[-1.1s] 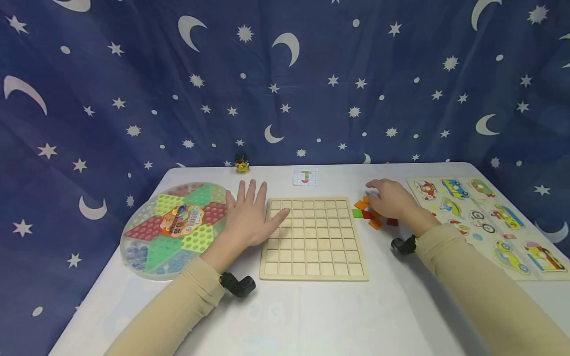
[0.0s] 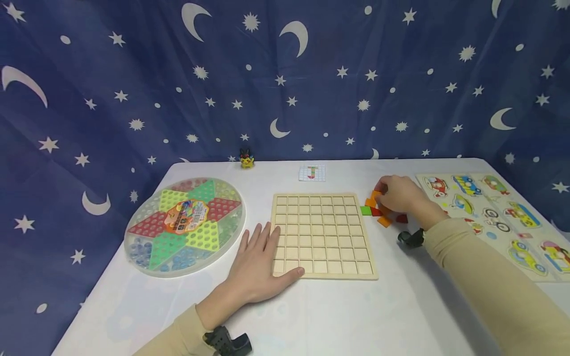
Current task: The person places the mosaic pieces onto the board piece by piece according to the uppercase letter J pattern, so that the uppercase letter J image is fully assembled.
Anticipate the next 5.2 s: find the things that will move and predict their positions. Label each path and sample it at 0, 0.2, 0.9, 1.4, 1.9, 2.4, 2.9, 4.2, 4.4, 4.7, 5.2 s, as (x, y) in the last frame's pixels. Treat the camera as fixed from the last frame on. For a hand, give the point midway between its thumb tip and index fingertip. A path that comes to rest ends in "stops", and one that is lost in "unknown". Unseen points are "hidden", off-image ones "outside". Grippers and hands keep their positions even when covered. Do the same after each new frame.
orange square tile: (376, 195) (374, 195) (318, 204) (304, 208) stops
green square tile: hidden hidden (387, 202) (387, 202) (387, 202) (387, 202) (387, 202) (371, 195) (357, 201) (339, 206) (321, 209)
right hand: (375, 198) (372, 196) (318, 202) (302, 208) (319, 203) (357, 196) (386, 196) (372, 196) (357, 199) (340, 204) (323, 208)

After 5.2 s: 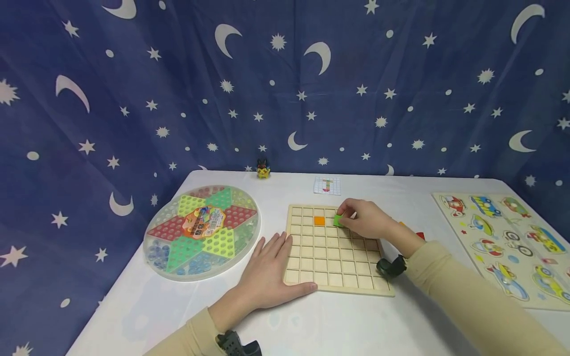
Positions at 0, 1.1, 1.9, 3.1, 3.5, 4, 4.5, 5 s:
orange square tile: (385, 218) (385, 218) (385, 218) (387, 217) (380, 214) (365, 216) (350, 218) (345, 220)
right hand: (338, 219) (333, 219) (376, 207) (385, 219) (378, 216) (362, 217) (349, 219) (344, 219)

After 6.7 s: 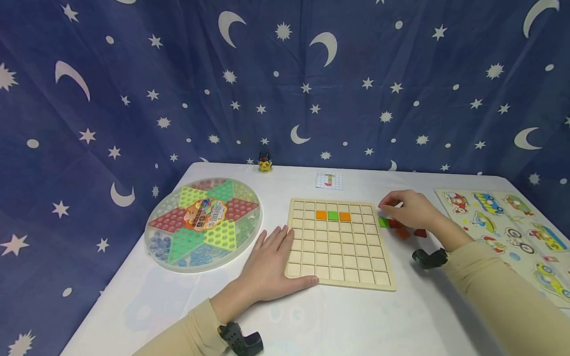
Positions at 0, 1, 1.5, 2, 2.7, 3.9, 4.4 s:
orange square tile: hidden (401, 222) (403, 221) (401, 213) (376, 211) (338, 224) (334, 224)
right hand: (379, 208) (400, 221) (401, 223) (398, 216) (372, 214) (337, 224) (332, 224)

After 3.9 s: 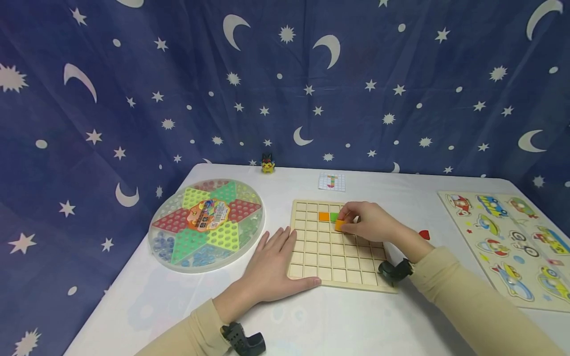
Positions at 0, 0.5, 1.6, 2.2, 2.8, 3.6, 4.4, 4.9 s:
green square tile: (387, 225) (387, 225) (387, 225) (387, 225) (386, 224) (352, 231) (337, 237) (336, 237)
right hand: (339, 225) (335, 225) (351, 223) (381, 220) (384, 226) (353, 229) (335, 235) (336, 238)

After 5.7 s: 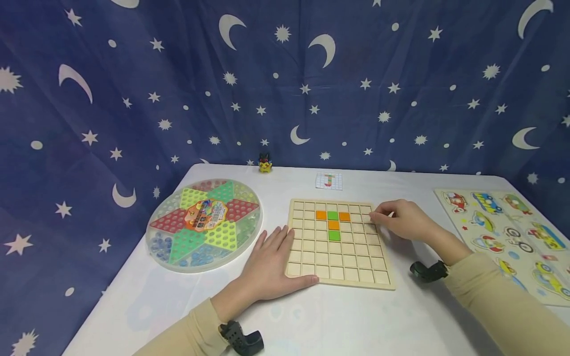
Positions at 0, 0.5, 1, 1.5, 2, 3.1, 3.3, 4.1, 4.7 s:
orange square tile: (403, 233) (403, 233) (400, 232) (392, 225) (350, 238) (334, 246) stops
right hand: (370, 219) (394, 226) (398, 234) (388, 228) (349, 237) (334, 246) (337, 245) (385, 216) (390, 222)

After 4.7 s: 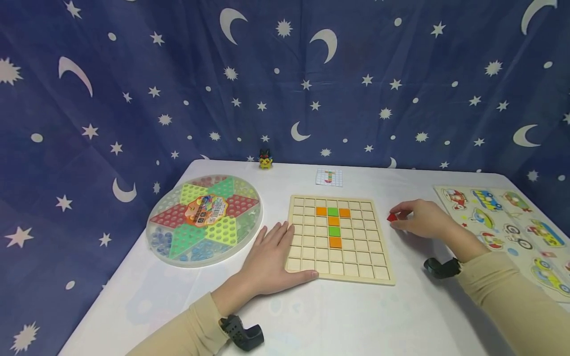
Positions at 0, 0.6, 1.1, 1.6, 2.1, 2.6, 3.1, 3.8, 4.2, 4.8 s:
red quarter-circle tile: (392, 218) (385, 221) (388, 218) (361, 226) (338, 249) (335, 254) stops
right hand: (390, 219) (385, 221) (384, 222) (359, 227) (338, 250) (336, 254) (336, 254) (404, 226) (417, 230) (416, 233)

